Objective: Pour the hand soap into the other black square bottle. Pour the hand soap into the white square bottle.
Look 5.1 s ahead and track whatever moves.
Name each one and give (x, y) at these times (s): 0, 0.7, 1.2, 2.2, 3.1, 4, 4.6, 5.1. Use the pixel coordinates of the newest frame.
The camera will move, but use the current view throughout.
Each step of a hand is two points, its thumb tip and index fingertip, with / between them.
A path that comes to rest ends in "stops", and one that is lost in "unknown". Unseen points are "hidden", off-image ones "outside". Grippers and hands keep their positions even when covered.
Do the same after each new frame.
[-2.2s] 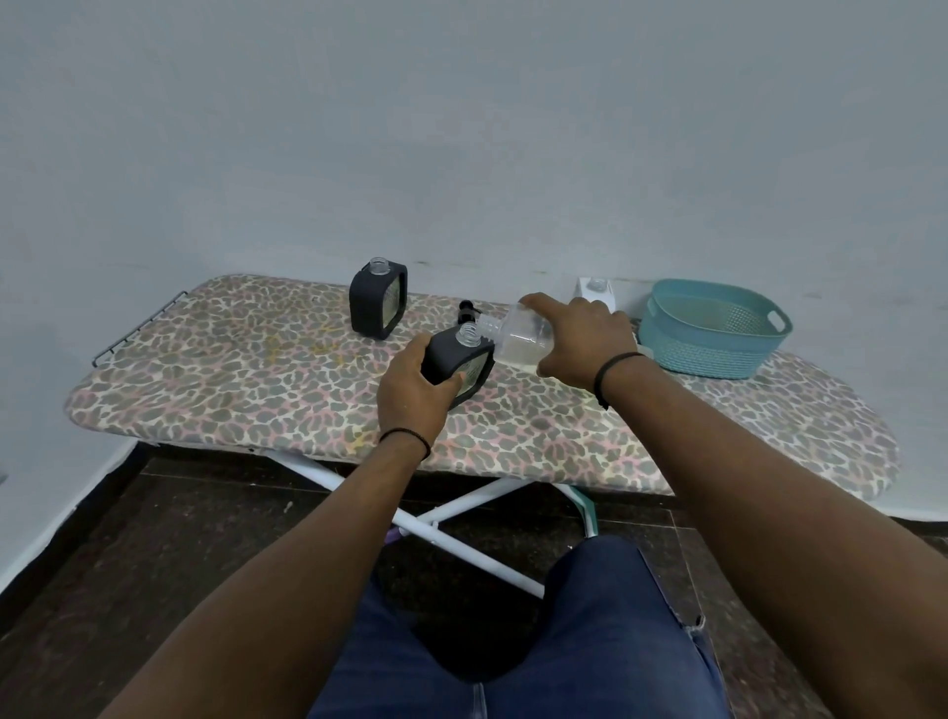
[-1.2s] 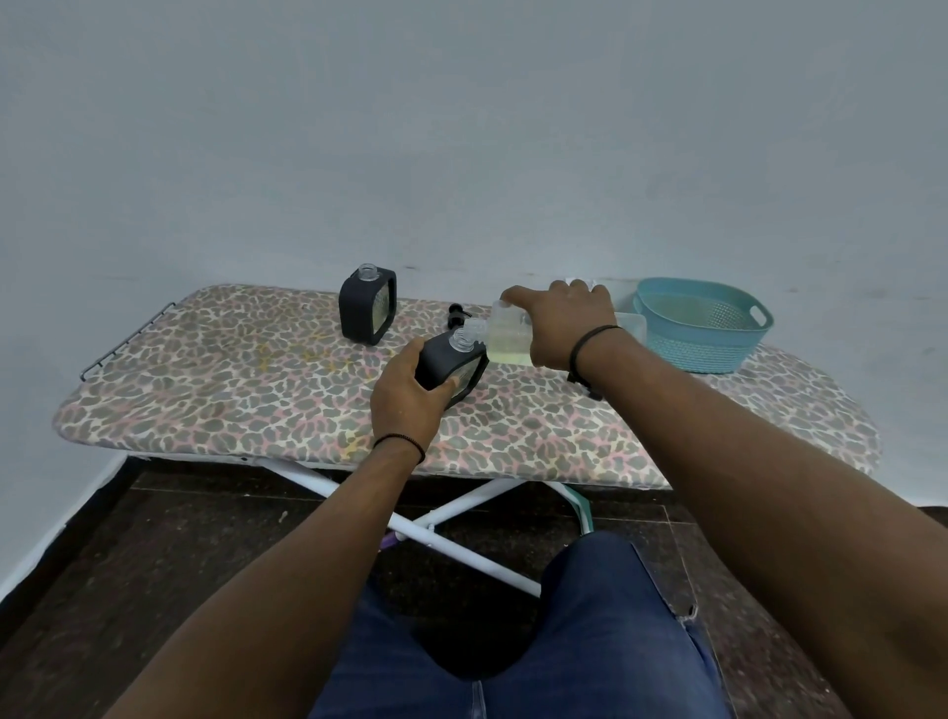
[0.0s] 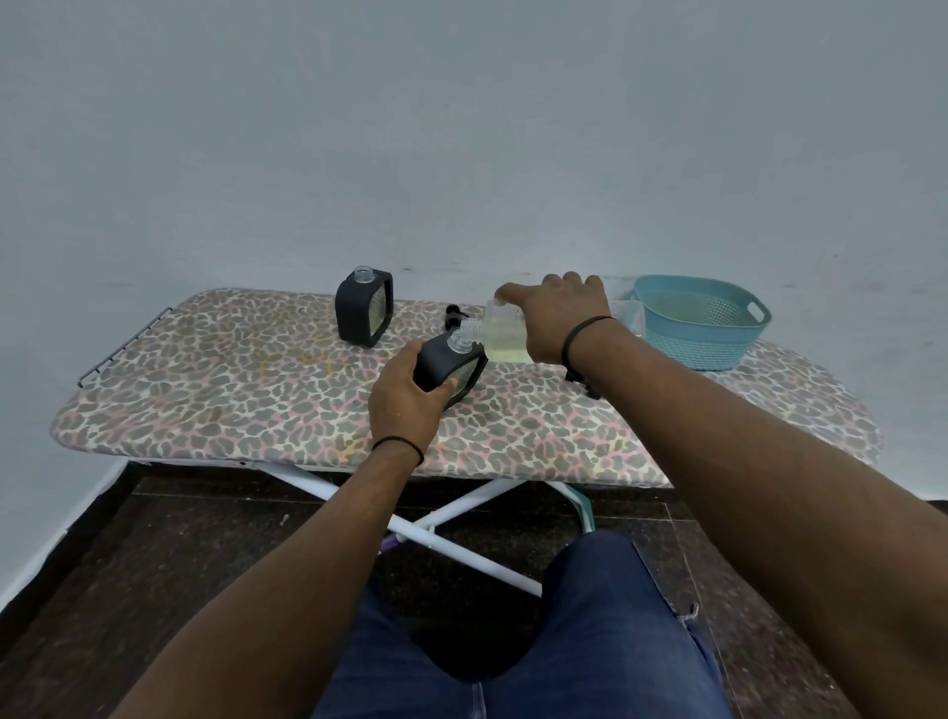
black square bottle: (450, 368) (439, 372) (432, 375) (415, 374) (317, 359) stops
clear hand soap bottle: (550, 331) (528, 351) (544, 359) (547, 360) (547, 360) (547, 360) (617, 362) (618, 363)
left hand: (454, 379)/(424, 344) (443, 381)/(417, 346) (435, 379)/(402, 346) (422, 380)/(393, 360) (327, 364)/(294, 356) (473, 356)/(468, 349) (539, 333)/(533, 326) (571, 305)/(565, 324)
right hand: (545, 324)/(501, 291) (522, 365)/(505, 309) (520, 358)/(569, 313) (561, 339)/(581, 344) (431, 417)/(430, 417) (522, 381)/(589, 342) (594, 381)/(637, 360) (597, 380)/(637, 357)

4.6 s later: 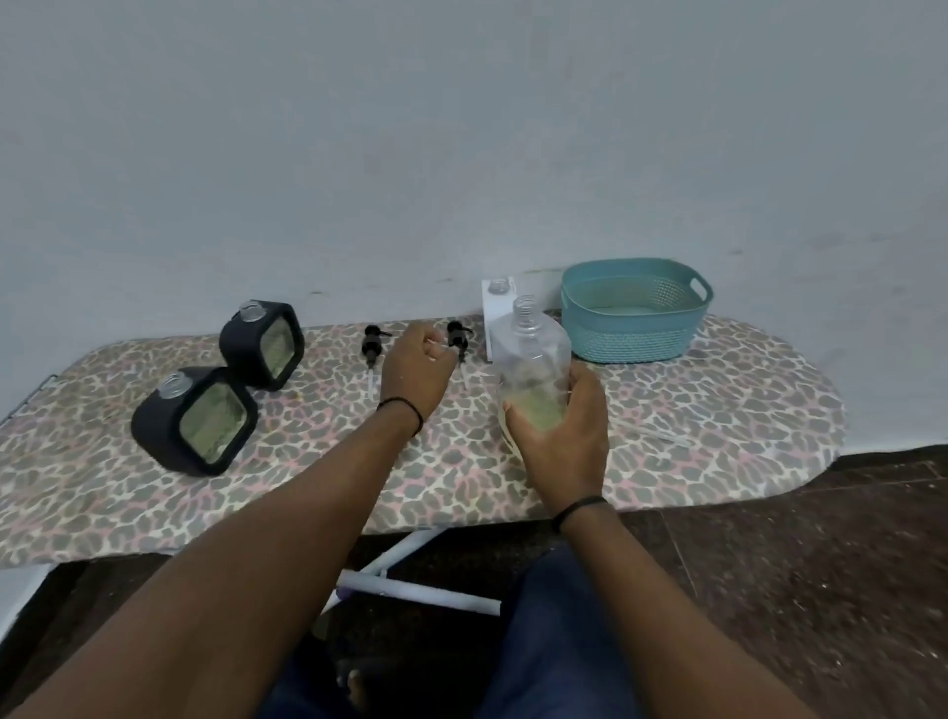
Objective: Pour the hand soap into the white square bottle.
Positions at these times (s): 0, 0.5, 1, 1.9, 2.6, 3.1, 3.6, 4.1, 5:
clear hand soap bottle: (533, 378) (536, 379) (538, 378) (449, 383) (448, 383) (409, 359) (418, 363) (424, 360) (435, 351)
white square bottle: (498, 311) (499, 304) (468, 298) (343, 402) (346, 401) (346, 400) (329, 398) (334, 398) (337, 399)
left hand: (450, 352)/(443, 345) (490, 311)/(488, 333) (478, 310)/(449, 296) (353, 417)/(319, 397) (355, 419)/(312, 380) (345, 415)/(305, 377) (342, 416)/(301, 395) (347, 426)/(304, 396) (348, 426)/(306, 396)
right hand: (507, 405)/(555, 372) (512, 402)/(557, 368) (515, 403)/(559, 372) (415, 410)/(465, 374) (416, 414)/(471, 367) (397, 387)/(403, 307) (418, 386)/(389, 317) (425, 375)/(387, 312) (439, 360)/(388, 308)

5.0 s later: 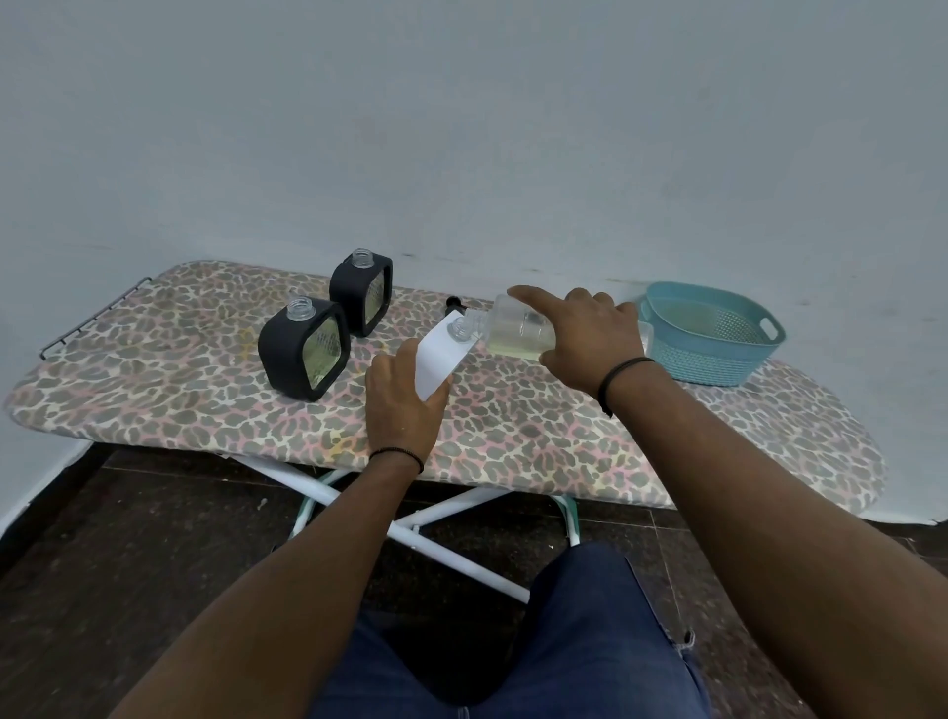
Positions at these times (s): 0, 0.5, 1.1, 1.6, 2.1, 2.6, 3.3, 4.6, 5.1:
clear hand soap bottle: (551, 331) (555, 324) (555, 324) (556, 323) (556, 322) (555, 321) (554, 317) (552, 311) (552, 306)
right hand: (554, 339)/(519, 283) (559, 329)/(515, 276) (560, 329)/(515, 277) (560, 326)/(515, 278) (560, 324)/(515, 277) (555, 323)/(513, 277) (549, 320)/(510, 276) (556, 310)/(506, 271) (557, 305)/(501, 270)

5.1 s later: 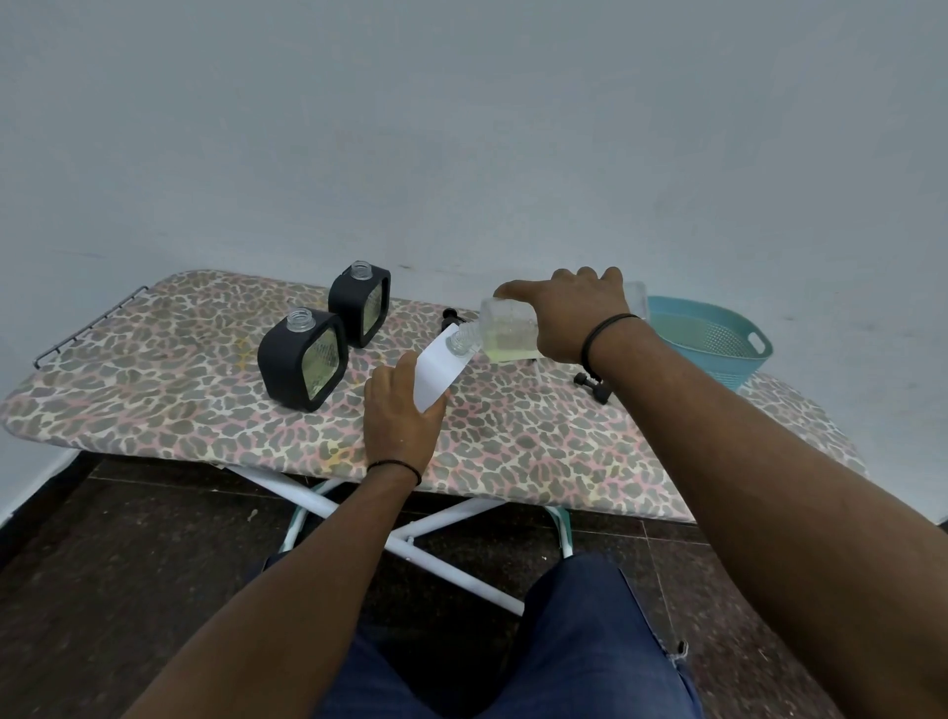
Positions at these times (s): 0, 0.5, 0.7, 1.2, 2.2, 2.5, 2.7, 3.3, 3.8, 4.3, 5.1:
clear hand soap bottle: (548, 320) (547, 313) (546, 310) (543, 302) (536, 281) (534, 274) (531, 271) (516, 256) (508, 252) (495, 245) (474, 236)
left hand: (443, 398)/(413, 356) (442, 398)/(413, 357) (441, 398)/(413, 357) (442, 397)/(411, 356) (442, 397)/(411, 357) (441, 397)/(411, 359) (441, 397)/(409, 357) (440, 396)/(405, 358) (440, 393)/(405, 357) (438, 393)/(400, 358) (435, 389)/(392, 359)
right hand: (553, 319)/(499, 285) (546, 314)/(495, 281) (545, 310)/(493, 281) (536, 302)/(488, 277) (517, 285)/(470, 272) (508, 285)/(465, 273) (503, 281)/(467, 273) (475, 273)/(460, 268) (467, 274)/(453, 269) (451, 270)/(438, 263) (437, 262)/(426, 260)

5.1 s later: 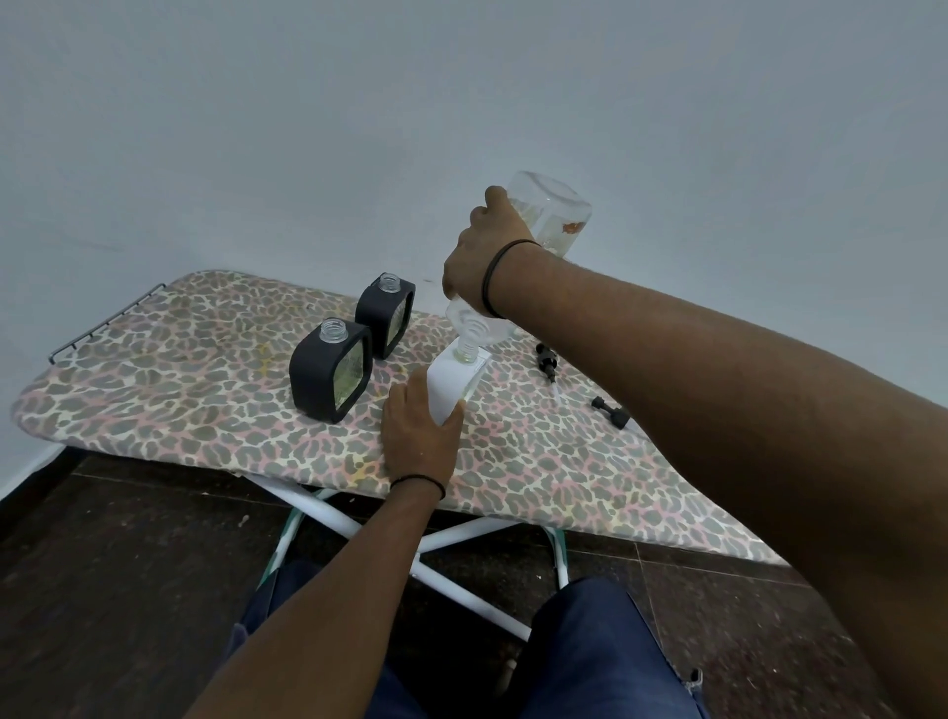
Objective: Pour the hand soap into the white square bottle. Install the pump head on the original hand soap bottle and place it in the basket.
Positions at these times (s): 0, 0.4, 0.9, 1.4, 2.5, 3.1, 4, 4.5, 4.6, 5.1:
clear hand soap bottle: (518, 261) (533, 280) (543, 354) (574, 386) (580, 395) (567, 387) (544, 388) (541, 388) stops
black pump head with long tube: (619, 418) (619, 418) (619, 418) (619, 418) hidden (609, 413) (719, 185) (706, 166) (664, 208) (571, 317)
left hand: (461, 407)/(419, 374) (455, 401)/(410, 371) (446, 398)/(400, 357) (442, 394)/(392, 347) (573, 431)/(543, 378) (585, 430)/(555, 382) (560, 427)/(525, 388) (554, 430)/(517, 384) stops
right hand: (481, 284)/(467, 280) (505, 286)/(468, 277) (535, 364)/(550, 306) (561, 396)/(599, 361) (575, 414)/(594, 385) (627, 415)/(621, 411) (721, 183)/(731, 184) (710, 160)/(724, 162) (660, 203)/(677, 207) (557, 320)/(589, 325)

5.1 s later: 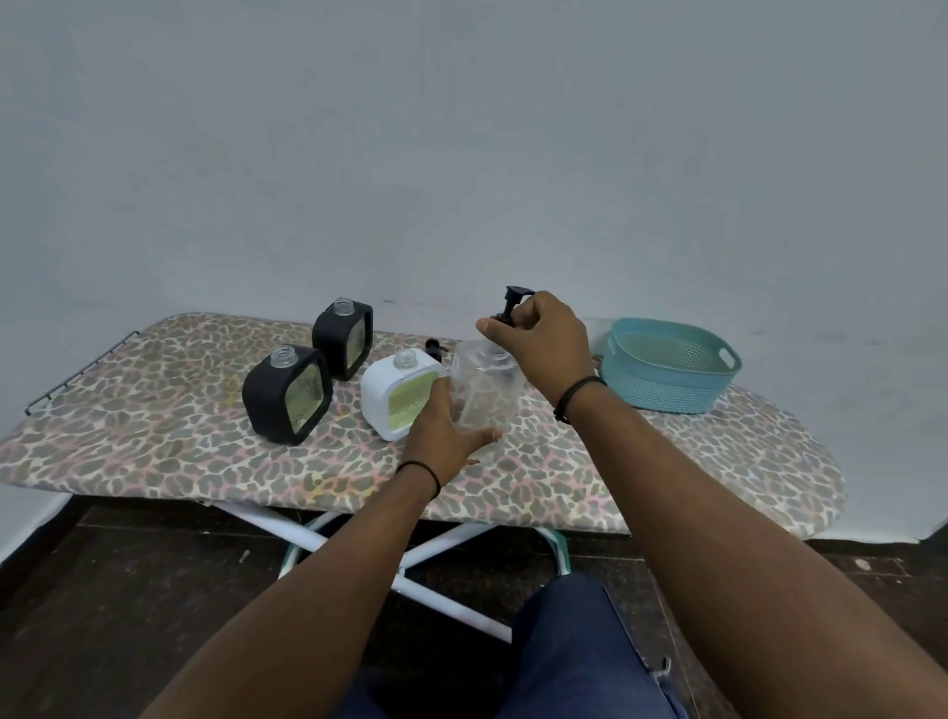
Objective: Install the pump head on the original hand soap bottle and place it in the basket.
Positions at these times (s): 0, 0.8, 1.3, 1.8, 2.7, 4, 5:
clear hand soap bottle: (483, 390) (479, 387) (477, 391) (476, 391) (476, 392) (475, 392) (607, 431)
black pump head with long tube: (505, 319) (490, 322) (490, 324) (489, 327) (491, 330) (491, 331) (592, 358)
left hand: (502, 428)/(464, 395) (501, 424)/(460, 389) (499, 422)/(462, 388) (499, 423)/(462, 388) (501, 426)/(463, 391) (500, 424)/(461, 393) (602, 460)/(590, 446)
right hand: (483, 322)/(515, 324) (493, 327)/(487, 303) (489, 330)/(494, 314) (487, 330)/(491, 318) (483, 336)/(484, 319) (477, 332)/(482, 326) (603, 420)/(611, 410)

